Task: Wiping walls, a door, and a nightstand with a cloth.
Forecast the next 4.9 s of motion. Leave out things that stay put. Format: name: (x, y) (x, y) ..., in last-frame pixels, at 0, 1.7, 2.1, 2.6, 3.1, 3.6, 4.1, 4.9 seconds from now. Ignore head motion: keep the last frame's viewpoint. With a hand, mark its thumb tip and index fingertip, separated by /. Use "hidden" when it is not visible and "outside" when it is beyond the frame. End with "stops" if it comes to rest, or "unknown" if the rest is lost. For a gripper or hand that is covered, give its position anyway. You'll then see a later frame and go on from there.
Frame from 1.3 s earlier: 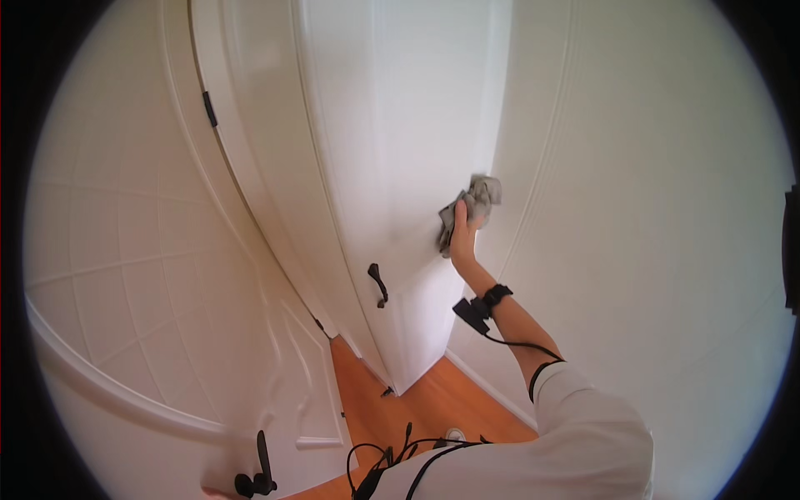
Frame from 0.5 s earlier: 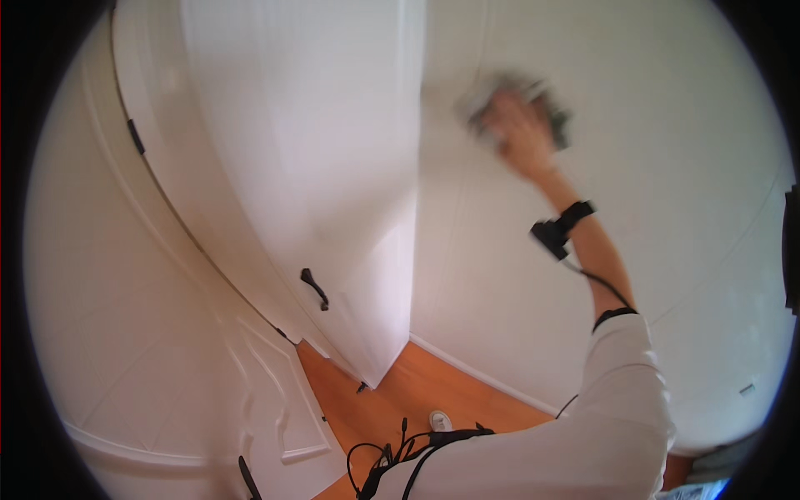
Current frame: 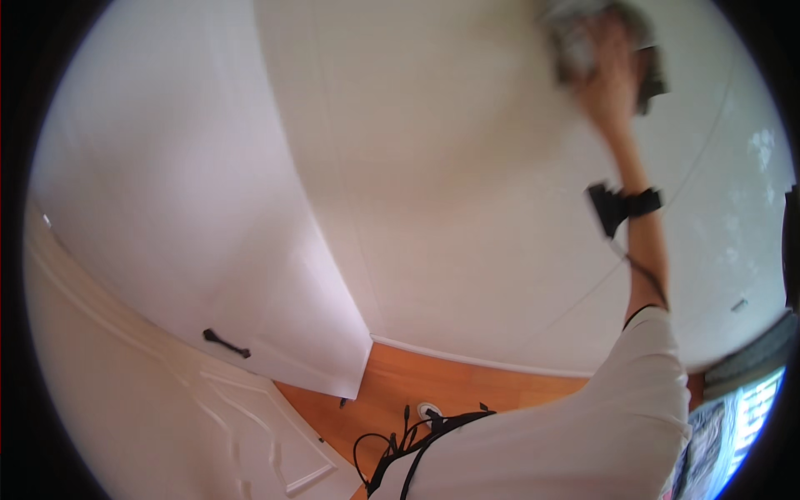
gray cleaning cloth: (605, 47) (769, 216) (789, 230) (788, 248) (786, 262) (784, 274) hidden (769, 313)
left hand: outside (630, 336)/(626, 316) (640, 289)/(626, 273) (666, 283)/(666, 261) (694, 282)/(697, 263) (707, 268)/(711, 264) (717, 263)/(720, 257) (762, 278)/(768, 274)
right hand: (573, 58)/(578, 19) (753, 225)/(767, 210) unknown

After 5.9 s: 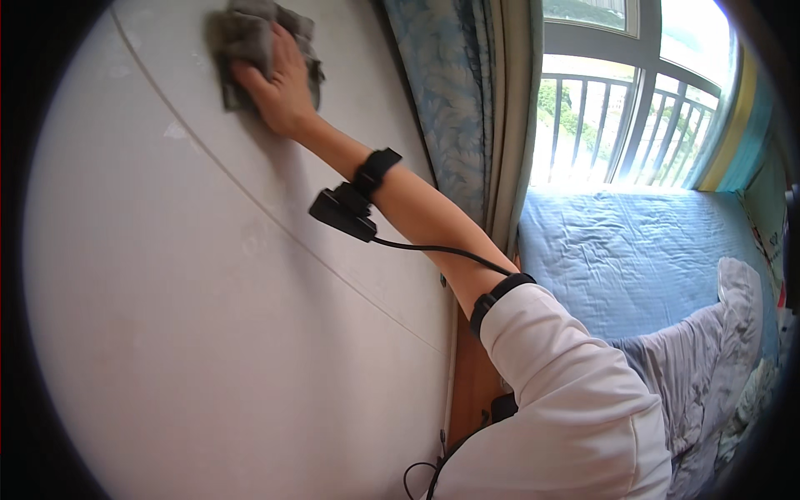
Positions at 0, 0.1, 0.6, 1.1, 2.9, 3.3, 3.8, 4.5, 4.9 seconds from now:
gray cleaning cloth: (262, 56) (348, 93) (295, 23) outside (358, 118) (349, 186) (349, 180) (344, 177) (345, 187)
right hand: (233, 84)/(255, 36) (327, 98)/(340, 78) (270, 25)/(299, 5) outside (350, 141)/(351, 115) (339, 214)/(332, 179) (344, 211)/(335, 176) (341, 213)/(331, 179) (342, 221)/(335, 183)

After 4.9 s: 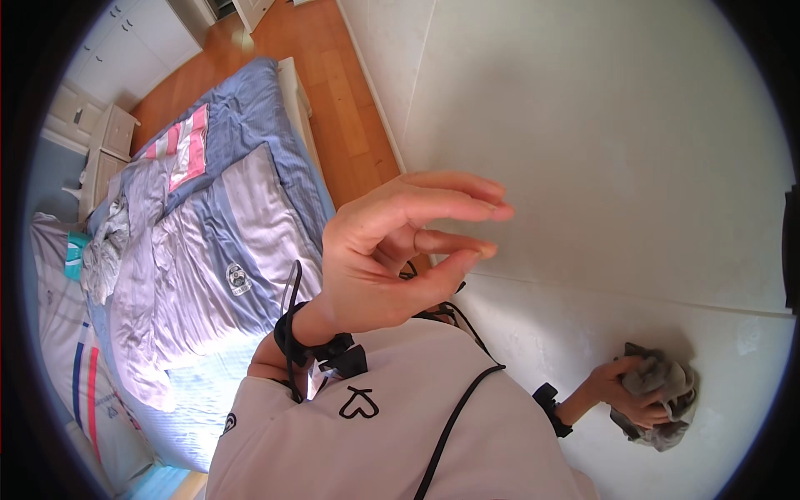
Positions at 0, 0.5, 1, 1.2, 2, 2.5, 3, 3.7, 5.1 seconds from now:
gray cleaning cloth: (656, 394) (652, 372) (653, 358) (654, 358) (655, 357) (655, 356) (654, 355) stops
left hand: (464, 254)/(485, 207) (426, 247)/(441, 200) (406, 262)/(401, 212) (395, 260)/(382, 201) (386, 284)/(392, 268) (402, 297)/(401, 281) (411, 295)/(410, 284) (403, 269)/(411, 257) (419, 296)/(417, 281)
right hand: (645, 357)/(668, 392) (632, 327)/(666, 356) (625, 313)/(666, 336) (627, 311)/(667, 334) (627, 311)/(667, 333) (627, 311)/(665, 330) (626, 312)/(663, 331) (628, 310)/(661, 329) (620, 305)/(655, 323)

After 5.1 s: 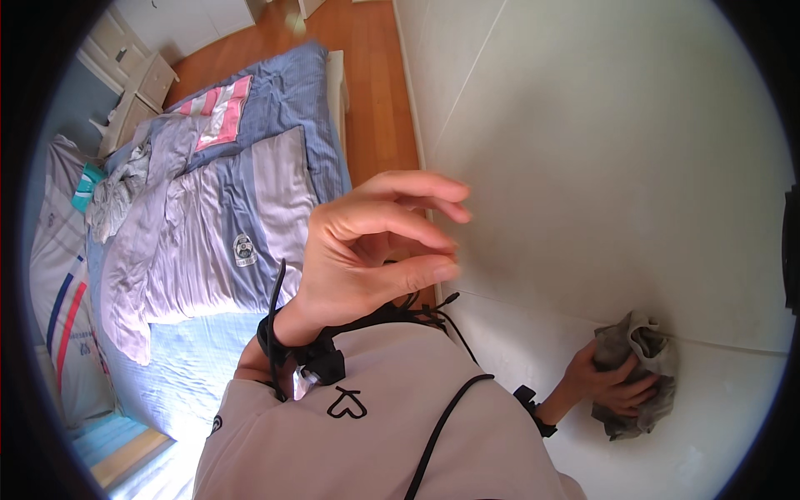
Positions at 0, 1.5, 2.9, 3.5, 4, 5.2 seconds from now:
gray cleaning cloth: (634, 375) outside outside outside outside outside
left hand: (447, 268)/(452, 250) (315, 13)/(317, 4) outside outside outside outside
right hand: (611, 331)/(641, 350) (493, 5)/outside outside outside outside outside

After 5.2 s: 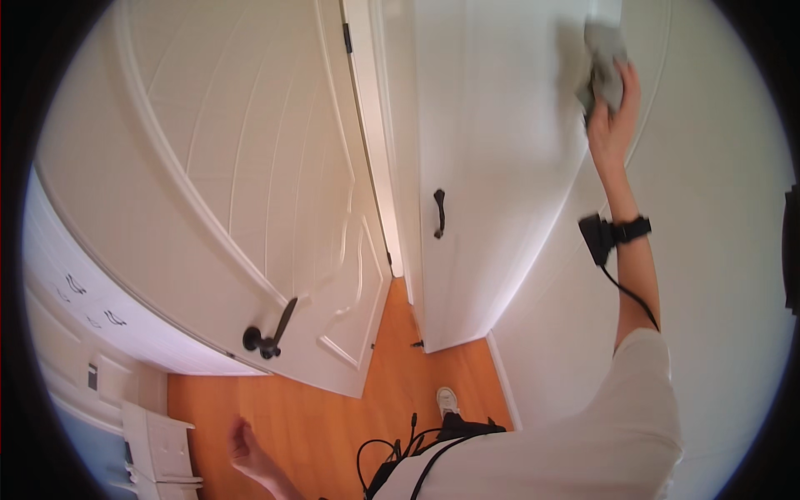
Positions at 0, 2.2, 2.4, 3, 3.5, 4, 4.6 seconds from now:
gray cleaning cloth: (602, 75) (431, 86) (430, 172) (165, 166) (196, 209) (168, 193) (254, 45)
white door with black lever handle: (250, 175) (252, 202) (244, 225) (255, 227) (250, 242) (242, 237) (239, 182)
left hand: (245, 427)/(238, 419) (229, 331)/(214, 331) (244, 326)/(223, 326) (251, 337)/(225, 334) (218, 322)/(209, 319) (199, 297)/(194, 293) (197, 276)/(189, 268)
right hand: (599, 90)/(619, 62) (417, 106)/(407, 80) (421, 194)/(409, 174) (156, 186)/(159, 146) (201, 236)/(178, 230) (167, 217)/(155, 206) (235, 43)/(257, 26)

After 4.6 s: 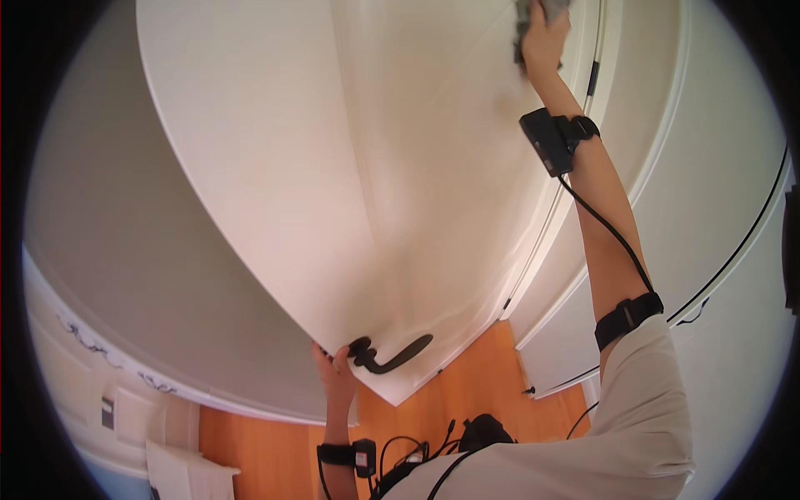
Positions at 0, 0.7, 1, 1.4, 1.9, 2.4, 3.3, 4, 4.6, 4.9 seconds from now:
gray cleaning cloth: (540, 27) outside outside outside (486, 276) (393, 321) (433, 317) (433, 314) (339, 372) (313, 409)
white door with black lever handle: (394, 206) (384, 152) (374, 140) (353, 148) (382, 179) (383, 202) (389, 222) (386, 230) (397, 260) (397, 260)
left hand: (336, 352)/(314, 336) (330, 351)/(320, 346) (324, 360)/(312, 356) (297, 371)/(290, 368) (307, 341)/(287, 334) (322, 322)/(294, 314) (312, 331)/(292, 325) (322, 327)/(297, 323) (320, 391)/(309, 380) (276, 427)/(267, 419)
right hand: (523, 7)/(540, 4) outside unknown

